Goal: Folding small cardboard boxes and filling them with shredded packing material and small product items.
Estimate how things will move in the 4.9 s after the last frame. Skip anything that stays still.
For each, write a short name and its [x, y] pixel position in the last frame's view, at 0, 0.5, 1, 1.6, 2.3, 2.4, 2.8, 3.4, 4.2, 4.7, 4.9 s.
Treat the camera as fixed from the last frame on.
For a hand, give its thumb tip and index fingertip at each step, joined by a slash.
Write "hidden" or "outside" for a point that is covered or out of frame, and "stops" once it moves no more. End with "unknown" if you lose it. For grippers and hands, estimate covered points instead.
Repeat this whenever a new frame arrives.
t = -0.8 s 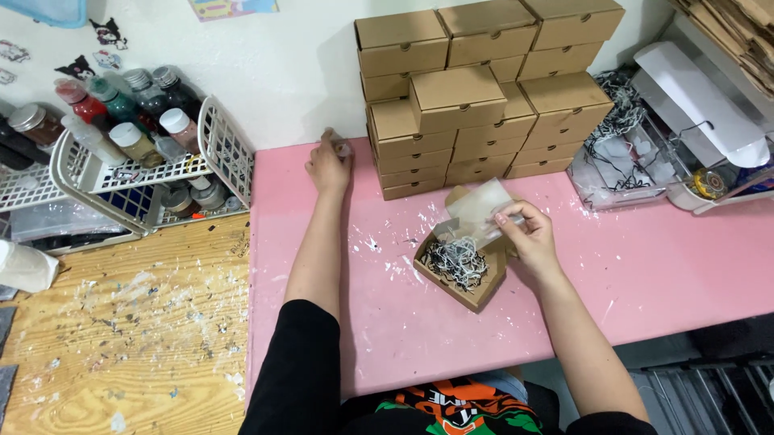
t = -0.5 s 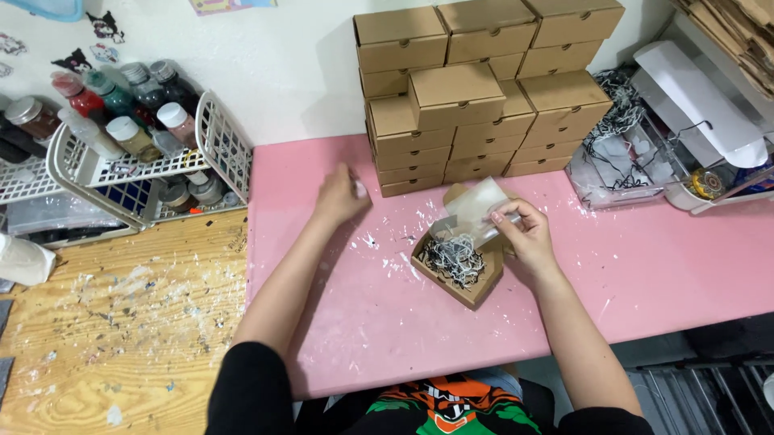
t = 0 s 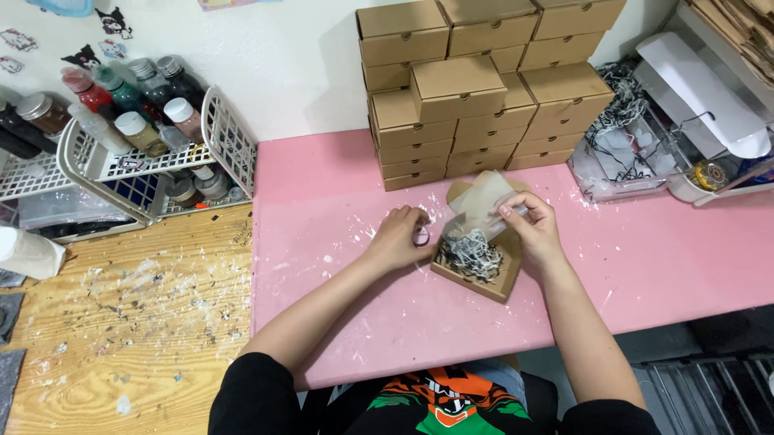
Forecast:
small brown cardboard box: [478, 259] [488, 262] [488, 262] [488, 262] [488, 262] [488, 262] [488, 262] [488, 262] [492, 260] [510, 248] [499, 227]
clear plastic bag: [481, 205] [461, 271] [428, 237] [409, 198] [414, 244] [413, 245] [438, 195] [494, 231] [494, 264] [503, 249] [495, 231]
small round pink trinket: [420, 236] [422, 237] [424, 238] [432, 198] [416, 205] [415, 211] [440, 206] [509, 239] [496, 266] [515, 255] [504, 234]
left hand: [433, 249]/[423, 220] [453, 233]/[464, 208] [421, 219]/[419, 210] [387, 189]/[386, 182] [406, 230]/[415, 222] [408, 228]/[414, 221] [426, 182]/[428, 176] [453, 212]/[447, 189] [462, 284]/[470, 222] [479, 280]/[484, 208] [475, 263]/[468, 191]
right hand: [503, 209]/[504, 211] [476, 239]/[477, 238] [454, 207]/[444, 195] [435, 214]/[430, 186] [442, 211]/[402, 188] [447, 214]/[404, 187] [462, 219]/[453, 198] [522, 233]/[526, 205] [531, 255]/[534, 254] [563, 236]/[567, 234] [547, 208]/[564, 196]

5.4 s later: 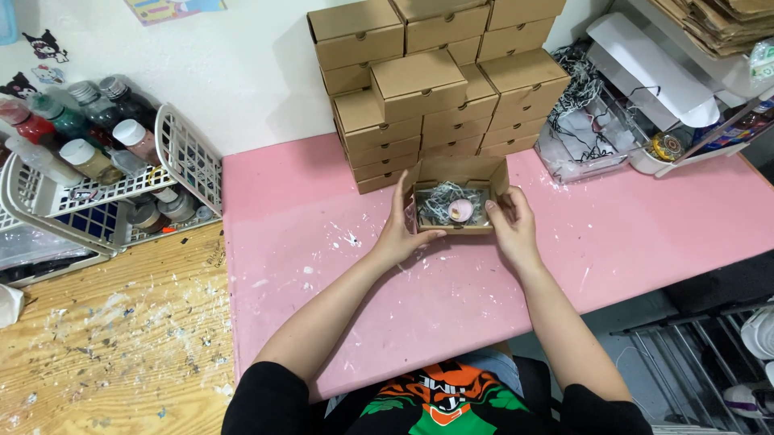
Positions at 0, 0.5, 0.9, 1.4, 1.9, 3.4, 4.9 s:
small brown cardboard box: [456, 204] [452, 206] [451, 208] [450, 207] [454, 194] [496, 62] [490, 66]
left hand: [443, 237]/[400, 171] [439, 233]/[412, 183] [437, 232]/[412, 185] [432, 216]/[421, 190] [429, 212]/[408, 183] [395, 128]/[373, 92] [372, 176]/[336, 138]
right hand: [491, 202]/[494, 192] [464, 229]/[495, 178] [472, 216]/[487, 199] [468, 220]/[476, 199] [482, 206]/[498, 176] [537, 52]/[540, 57] [499, 145]/[559, 91]

